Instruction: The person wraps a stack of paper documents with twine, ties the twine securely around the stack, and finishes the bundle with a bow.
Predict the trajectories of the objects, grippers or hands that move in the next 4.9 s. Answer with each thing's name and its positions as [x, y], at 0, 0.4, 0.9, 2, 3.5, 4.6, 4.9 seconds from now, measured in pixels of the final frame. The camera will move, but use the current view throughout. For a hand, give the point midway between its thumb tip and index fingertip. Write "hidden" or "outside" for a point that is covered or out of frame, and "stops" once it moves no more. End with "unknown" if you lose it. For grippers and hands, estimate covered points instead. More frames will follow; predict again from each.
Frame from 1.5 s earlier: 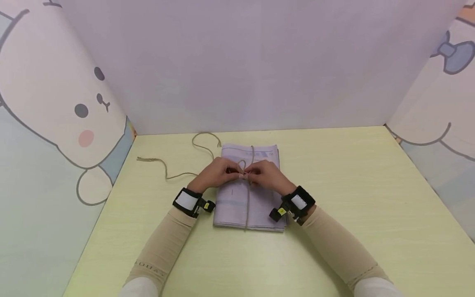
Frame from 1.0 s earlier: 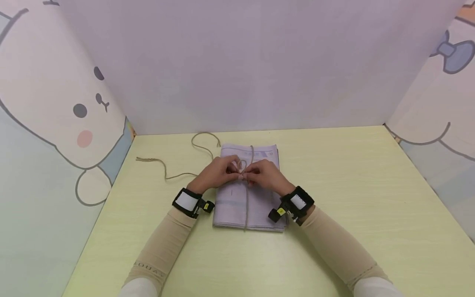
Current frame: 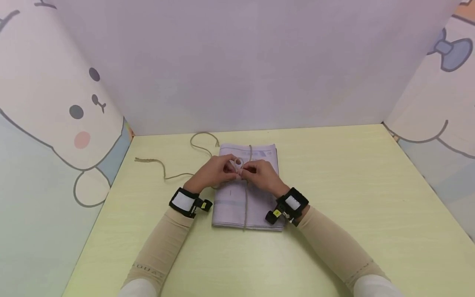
left hand: [243, 172] [242, 173] [220, 166] [216, 160] [240, 188] [245, 164] [246, 163]
right hand: [243, 173] [241, 171] [245, 165] [249, 161] [249, 162] [243, 169] [243, 169]

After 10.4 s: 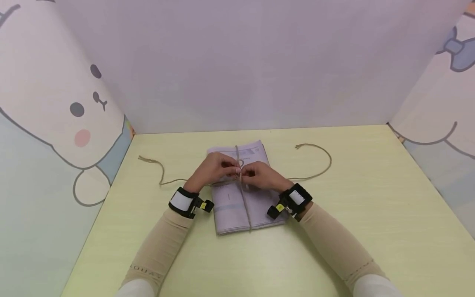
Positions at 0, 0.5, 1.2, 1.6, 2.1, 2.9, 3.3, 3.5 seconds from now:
stack of paper documents: [244, 186] [244, 186] [245, 183] [248, 182] [249, 181] [249, 176] stops
brown twine: [240, 177] [239, 176] [241, 176] [244, 175] [245, 174] [246, 170] [247, 167] [246, 166]
left hand: [243, 170] [238, 168] [229, 177] [227, 172] [219, 175] [215, 162] [214, 158] [213, 155]
right hand: [244, 180] [246, 175] [260, 170] [260, 167] [265, 167] [274, 164] [278, 158] [277, 157]

